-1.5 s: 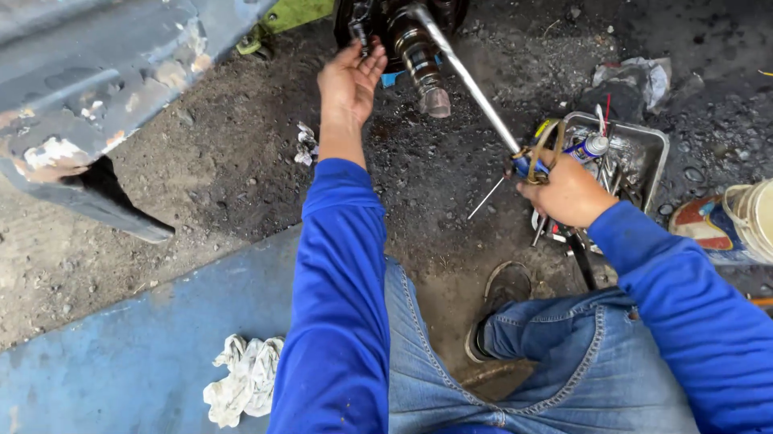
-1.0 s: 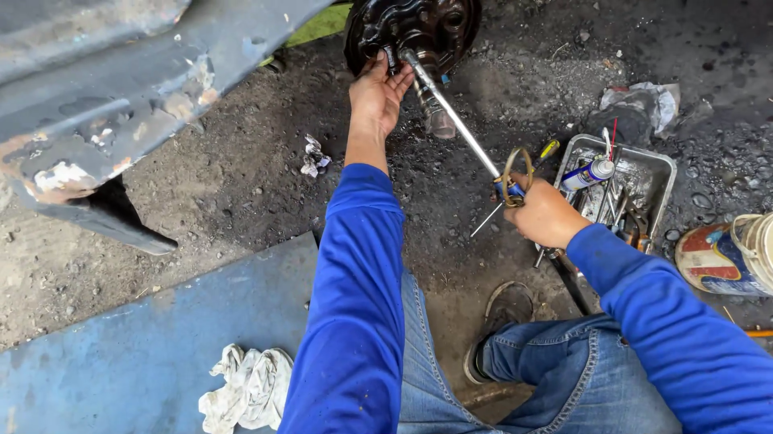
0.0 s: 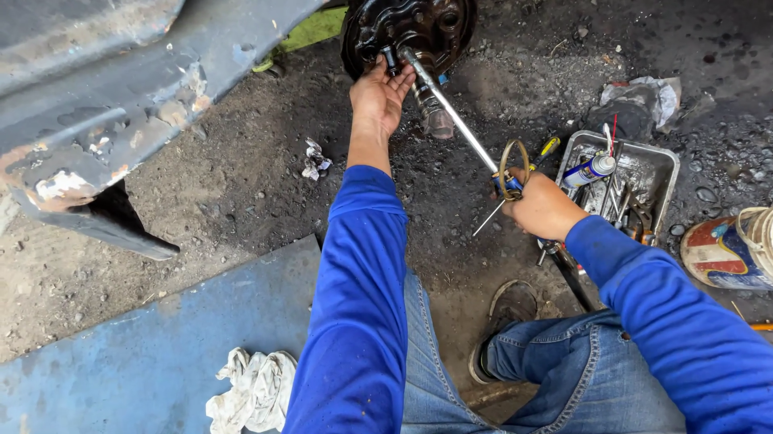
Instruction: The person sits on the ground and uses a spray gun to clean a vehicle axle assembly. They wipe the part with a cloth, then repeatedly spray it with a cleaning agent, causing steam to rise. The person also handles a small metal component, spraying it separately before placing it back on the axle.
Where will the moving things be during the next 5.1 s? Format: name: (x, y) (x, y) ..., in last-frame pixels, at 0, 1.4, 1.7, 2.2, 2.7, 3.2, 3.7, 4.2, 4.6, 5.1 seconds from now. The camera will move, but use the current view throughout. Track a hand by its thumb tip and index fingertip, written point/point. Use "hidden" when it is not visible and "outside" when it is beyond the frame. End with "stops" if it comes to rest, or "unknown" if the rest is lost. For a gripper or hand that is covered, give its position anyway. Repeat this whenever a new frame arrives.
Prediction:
left hand: (383, 62)/(391, 57) (391, 64)/(391, 60) (398, 67)/(385, 57) (408, 67)/(388, 56) (394, 70)/(390, 61) (387, 54)/(389, 56) (380, 58)/(385, 57) (380, 62)/(385, 61) stops
right hand: (506, 207)/(509, 172) (509, 205)/(504, 175) (508, 208)/(504, 175) (508, 206)/(498, 180) (508, 206)/(507, 172) (507, 208)/(505, 174) (507, 209)/(502, 178) (506, 207)/(499, 181) (506, 207)/(502, 174) (504, 207)/(493, 184)

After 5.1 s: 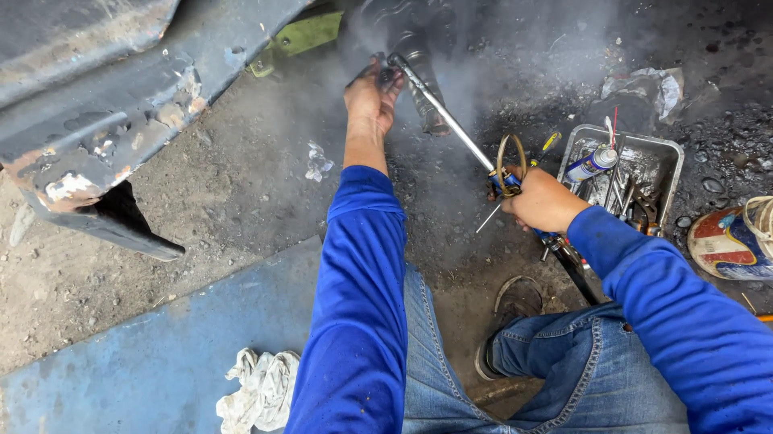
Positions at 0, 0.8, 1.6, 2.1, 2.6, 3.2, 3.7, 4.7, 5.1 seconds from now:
small dark metal cylinder: (385, 75) (380, 75) (381, 74) (378, 77) (371, 76) (372, 73) (371, 78) (367, 82) (373, 73)
left hand: (378, 68)/(379, 56) (371, 64)/(377, 61) (376, 68)/(375, 55) (368, 66)/(374, 57) (366, 64)/(365, 64) (365, 59)/(370, 69) (361, 60)/(367, 69) (353, 72)/(361, 74) (363, 64)/(365, 66)

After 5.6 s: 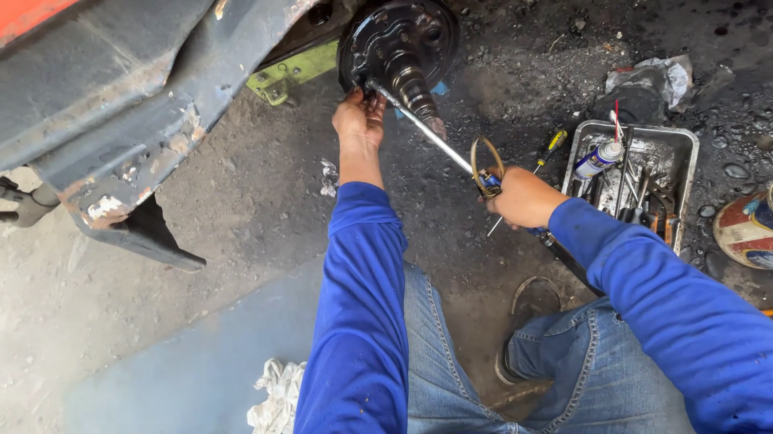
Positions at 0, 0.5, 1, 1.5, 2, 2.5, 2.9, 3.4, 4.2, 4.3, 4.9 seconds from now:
blue spray gun with long metal nozzle: (486, 182) (488, 184) (488, 182) (533, 158) (533, 172) (517, 143) (552, 133) (543, 139) stops
small dark metal cylinder: (368, 94) (367, 88) (372, 94) (339, 118) (328, 126) (344, 103) (373, 103) (395, 102) (413, 99) (426, 104) (471, 149)
left hand: (358, 90)/(360, 87) (365, 86)/(364, 84) (365, 86)/(366, 84) (357, 115)/(353, 118) (343, 124)/(336, 127) (355, 104)/(351, 100) (392, 116)/(374, 93) (408, 113)/(397, 92) (430, 110)/(420, 85) (439, 115)/(428, 89) (467, 153)/(473, 137)
right hand: (490, 207)/(486, 182) (491, 206)/(484, 175) (491, 205)/(485, 171) (531, 183)/(536, 157) (537, 195)/(534, 172) (513, 167)/(514, 148) (547, 159)/(541, 143) (540, 160)/(535, 144) (537, 164)/(535, 140) (537, 165)/(536, 140) (539, 168)/(546, 137)

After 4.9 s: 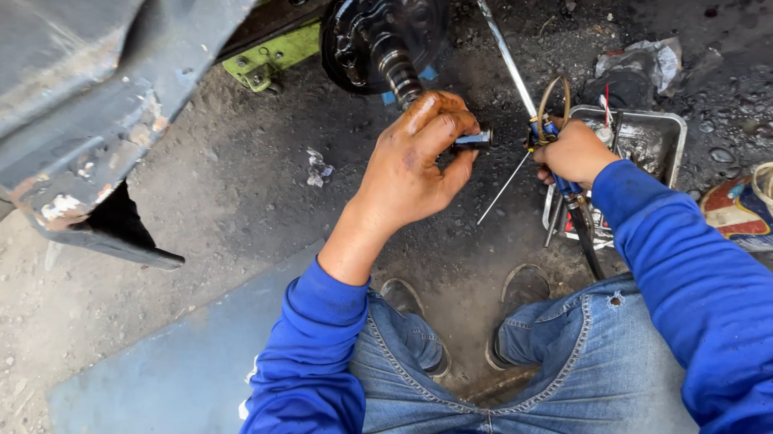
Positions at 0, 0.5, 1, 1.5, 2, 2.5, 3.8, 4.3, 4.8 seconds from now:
blue spray gun with long metal nozzle: (541, 131) (544, 130) (543, 131) (543, 130) (543, 130) (596, 119) (569, 178) (589, 172) (589, 172)
small dark metal cylinder: (472, 140) (440, 93) (439, 91) (440, 86) (444, 106) (447, 109) (432, 167) (477, 181) (569, 213)
left hand: (468, 143)/(475, 126) (446, 112)/(427, 90) (427, 101)/(439, 79) (439, 103)/(434, 74) (458, 121)/(434, 92) (452, 111)/(448, 91) (438, 176)/(429, 154) (490, 196)/(480, 171) (545, 208)/(529, 180)
right hand: (537, 157)/(544, 123) (538, 156)/(539, 129) (537, 157)/(544, 126) (537, 157)/(543, 125) (537, 155)/(539, 126) (574, 146)/(578, 128) (556, 196)/(571, 191) (539, 211)/(554, 193) (553, 212)/(569, 201)

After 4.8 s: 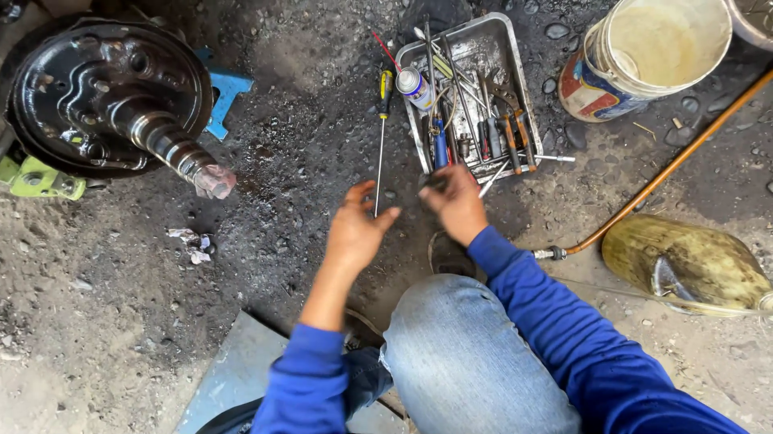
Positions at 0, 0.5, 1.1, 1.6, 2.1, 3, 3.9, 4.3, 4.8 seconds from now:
blue spray gun with long metal nozzle: (438, 130) (438, 130) (438, 130) (438, 130) (438, 130) (440, 125) (299, 223) (308, 223) (299, 234)
small dark metal cylinder: (436, 183) (478, 102) hidden hidden hidden hidden hidden hidden hidden
small dark metal cylinder: hidden hidden hidden (482, 128) (323, 222) (186, 260) (38, 231) (47, 236) (93, 208)
left hand: (395, 213)/(369, 185) (227, 304)/(208, 284) (246, 300)/(232, 281) (266, 290)/(253, 269) (330, 224)/(320, 204) (211, 260)/(192, 240) (33, 249)/(34, 238) (31, 249)/(29, 243) (82, 229)/(80, 211)
right hand: (421, 191)/(431, 170) (484, 106)/(479, 95) (474, 150)/(466, 135) (478, 137)/(479, 132) (344, 220)/(339, 201) (433, 140)/(439, 126) (333, 246)/(300, 231) (334, 247)/(301, 227) (326, 256)/(299, 245)

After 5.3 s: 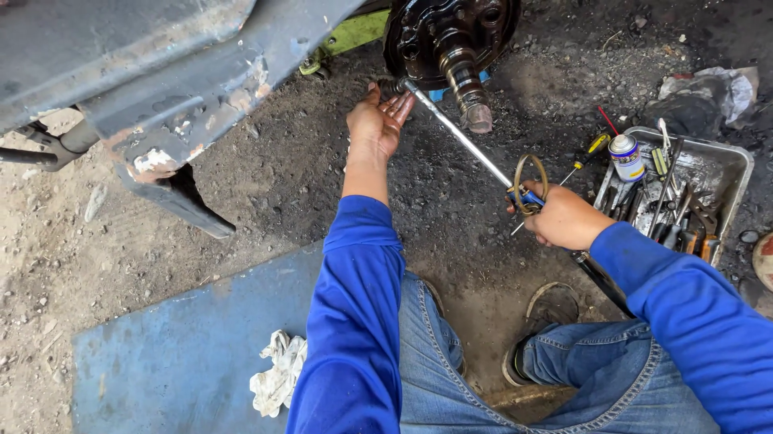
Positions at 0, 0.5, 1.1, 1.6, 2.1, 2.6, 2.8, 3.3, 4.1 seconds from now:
small dark metal cylinder: (389, 88) (397, 88) (403, 87) (401, 84) (402, 84) (403, 80) (405, 81) (406, 86) (401, 94)
left hand: (372, 85)/(384, 87) (381, 83)/(392, 85) (385, 83)/(396, 85) (383, 83)/(393, 83) (386, 78)/(393, 84) (389, 71)/(386, 76) (391, 67)/(387, 73) (395, 72)/(391, 74) (385, 77)/(394, 80)

